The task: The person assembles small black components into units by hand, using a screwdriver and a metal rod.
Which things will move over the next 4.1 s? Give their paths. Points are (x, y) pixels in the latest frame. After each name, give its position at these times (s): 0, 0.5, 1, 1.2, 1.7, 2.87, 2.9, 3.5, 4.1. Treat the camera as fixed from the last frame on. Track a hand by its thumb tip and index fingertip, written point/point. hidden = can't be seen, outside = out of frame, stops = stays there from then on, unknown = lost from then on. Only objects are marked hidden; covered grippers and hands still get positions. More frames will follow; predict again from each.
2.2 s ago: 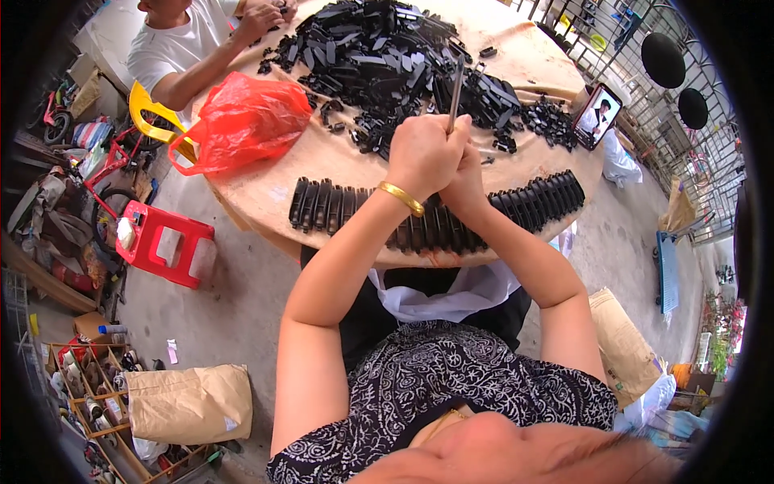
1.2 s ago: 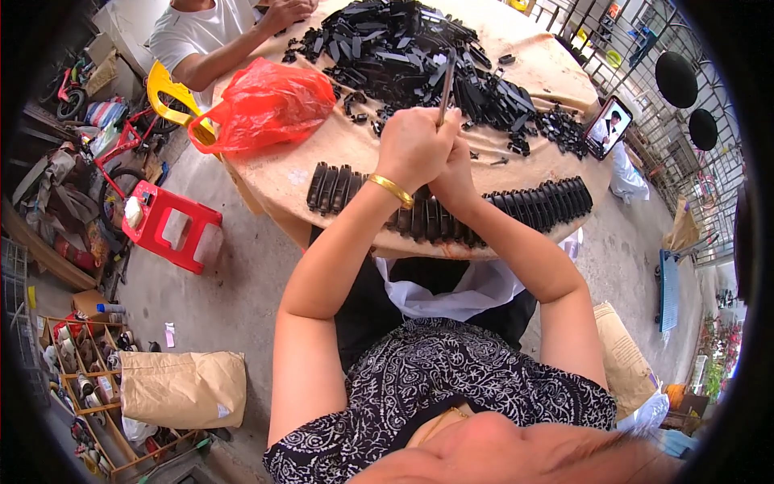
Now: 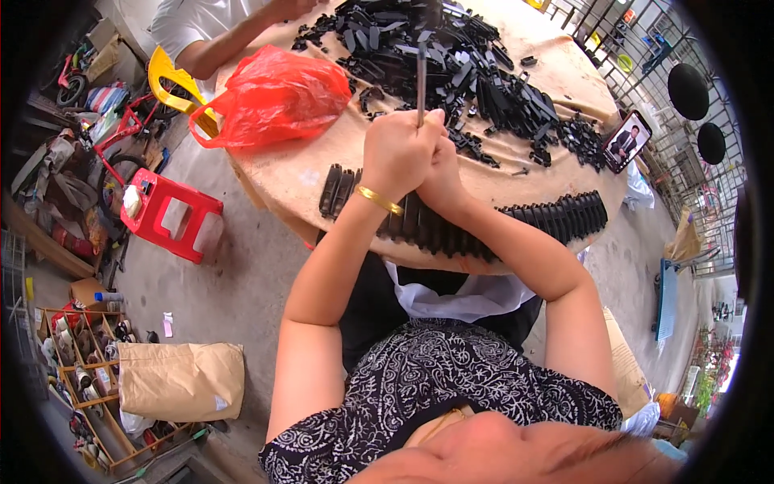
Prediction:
screwdriver with orange and black handle: (420, 123) (387, 119) (376, 111) (364, 113) (354, 102) (315, 97) (315, 94) (497, 112) (514, 122)
bunch of black plastic casings: hidden hidden hidden hidden hidden hidden hidden (318, 180) (304, 164)
left hand: (438, 114)/(437, 137) (408, 107)/(413, 127) (395, 103)/(401, 121) (384, 97)/(390, 116) (375, 87)/(379, 106) (332, 87)/(340, 103) (330, 89)/(337, 105) (321, 175)/(313, 165) (310, 158)/(301, 148)
right hand: (395, 148)/(400, 149) (368, 148)/(373, 141) (359, 137)/(362, 135) (348, 136)/(351, 134) (336, 129)/(342, 118) (299, 129)/(304, 124) (298, 129)/(302, 125) (472, 124)/(483, 114) (464, 156)/(471, 149)

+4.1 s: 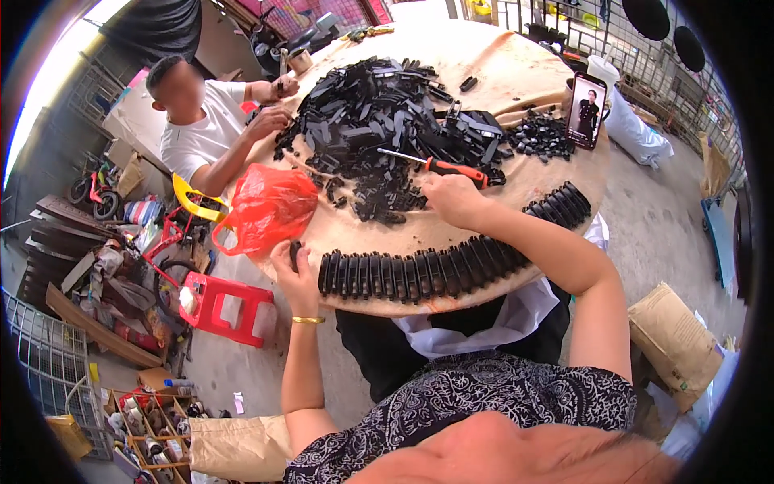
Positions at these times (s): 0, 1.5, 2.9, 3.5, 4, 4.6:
bunch of black plastic casings: (296, 255) (424, 267) (357, 259) (393, 262) (392, 266) (326, 271)
left hand: (299, 250)/(291, 243) (428, 264)/(423, 249) (342, 238)/(361, 228) (405, 246)/(404, 236) (400, 248)/(402, 243) (336, 271)/(324, 263)
right hand: (428, 205)/(434, 196) (453, 300)/(457, 290) (414, 248)/(414, 237) (426, 279)/(424, 263) (432, 296)/(427, 279) (430, 197)/(430, 195)

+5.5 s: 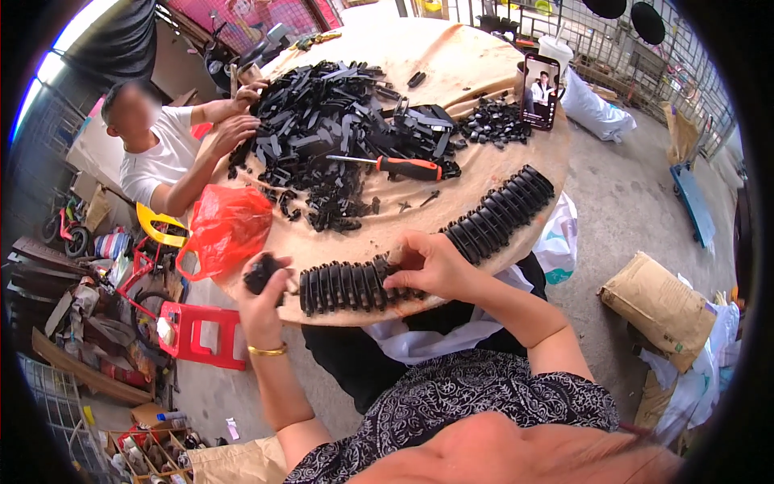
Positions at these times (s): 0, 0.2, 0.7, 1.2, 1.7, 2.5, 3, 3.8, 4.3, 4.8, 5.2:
bunch of black plastic casings: (262, 275) (337, 277) (372, 279) (377, 282) (380, 292) hidden hidden hidden hidden hidden hidden
bunch of black plastic casings: hidden hidden hidden hidden hidden (303, 294) (306, 288) (378, 292) (377, 298) (300, 300) (312, 291)
left hand: (285, 271)/(272, 251) (351, 271)/(352, 247) (378, 269)/(378, 252) (388, 273)/(378, 251) (400, 274)/(383, 258) (450, 361)/(451, 329) (310, 284)/(297, 276) (365, 270)/(366, 260) (368, 269)/(365, 268) (282, 280)/(285, 272) (321, 281)/(309, 273)
right hand: (388, 284)/(396, 266) (395, 279)/(396, 268) (410, 281)/(407, 269) (411, 293)/(405, 271) (421, 316)/(412, 291) (376, 214)/(375, 210) (387, 198)/(382, 191) (394, 291)/(391, 280) (407, 314)/(403, 302) (399, 263)/(382, 237) (378, 214)/(384, 206)

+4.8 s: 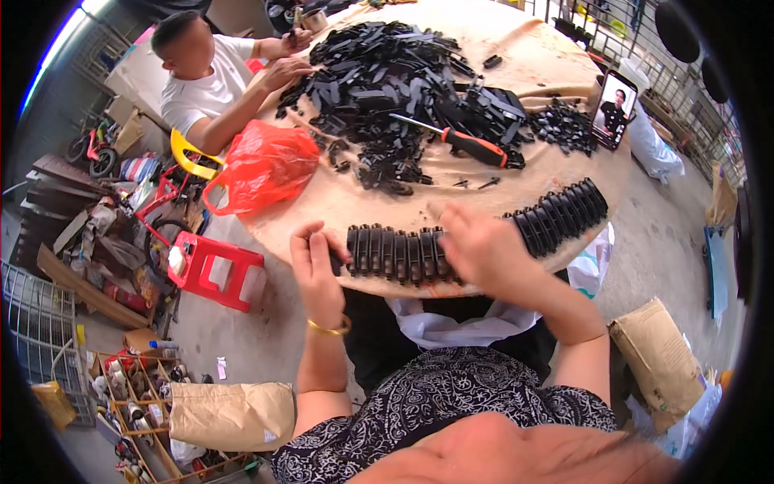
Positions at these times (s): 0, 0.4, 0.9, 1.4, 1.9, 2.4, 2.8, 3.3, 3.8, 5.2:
bunch of black plastic casings: (333, 258) (344, 250) (377, 246) (402, 250) (398, 262) (363, 263) (344, 250) (358, 243) (346, 219) (401, 248)
left hand: (319, 233)/(323, 225) (357, 242)/(345, 231) (371, 228)/(385, 212) (389, 228)/(402, 219) (409, 239)/(403, 230) (361, 238)/(360, 229) (362, 244)/(344, 230) (369, 246)/(363, 225) (360, 217)/(356, 194) (405, 219)/(398, 200)
right hand: (448, 242)/(436, 211) (429, 187)/(437, 179) (417, 241)/(413, 233) (427, 261)/(436, 251) (432, 286)/(432, 273) (413, 299)/(394, 260) (412, 202)/(405, 192) (422, 200)/(420, 192) (425, 224)/(424, 213) (439, 282)/(439, 265)

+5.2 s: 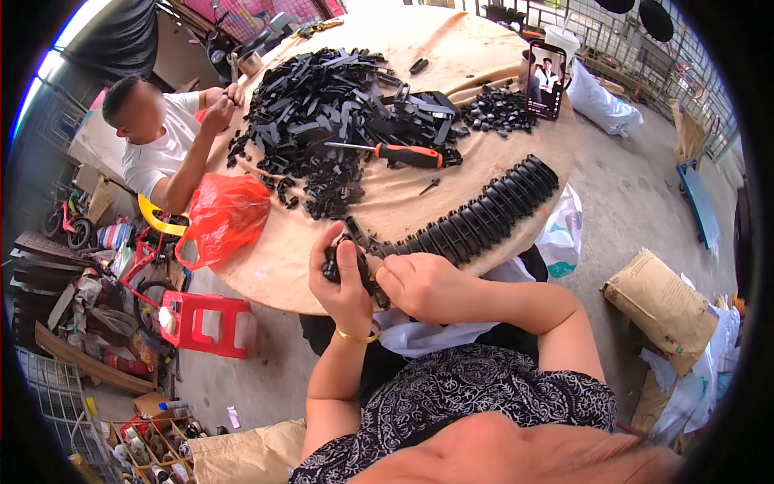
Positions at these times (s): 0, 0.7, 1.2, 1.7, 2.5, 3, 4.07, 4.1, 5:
bunch of black plastic casings: hidden (343, 279) (343, 279) (344, 271) (323, 249) (356, 271) (371, 289) (371, 290) (337, 277)
left hand: (347, 241)/(339, 225) (459, 339)/(456, 314) (360, 282)/(351, 277) (346, 273)/(341, 266) (323, 245)/(319, 230) (346, 255)/(354, 241) (364, 267)/(359, 255) (363, 268)/(357, 256) (347, 276)/(335, 269)
right hand: (396, 292)/(391, 276) (373, 224)/(373, 218) (362, 189)/(363, 186) (379, 190)/(374, 187) (389, 259)/(398, 245) (379, 267)/(378, 255) (402, 303)/(398, 291) (401, 306)/(398, 293) (363, 190)/(363, 185)

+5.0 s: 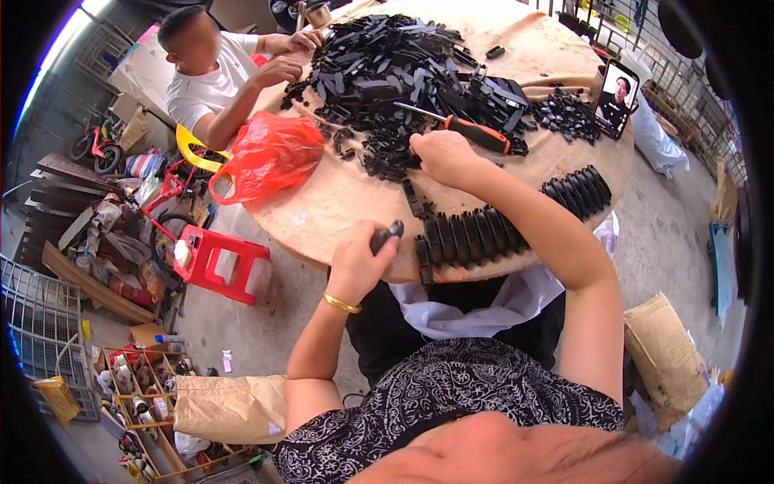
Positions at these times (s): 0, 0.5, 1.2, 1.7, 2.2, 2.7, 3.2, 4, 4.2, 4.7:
bunch of black plastic casings: (386, 237) (391, 230) (400, 227) (402, 241) (383, 252) (415, 265) (398, 261) (421, 255) (421, 254) (421, 264)
left hand: (393, 239)/(382, 229) (385, 211)/(397, 195) (385, 202)/(400, 197) (404, 218)/(402, 209) (379, 234)/(379, 221) (433, 270)/(411, 243) (402, 255)/(409, 230) (430, 251)/(426, 239) stops
right hand: (425, 158)/(425, 153) (437, 195)/(408, 172) (424, 224)/(429, 211) (437, 254)/(437, 243) (437, 283)/(427, 256) (443, 228)/(435, 213) (431, 289)/(419, 270) (454, 255)/(453, 237) (456, 259)/(453, 242) (457, 281)/(451, 263)

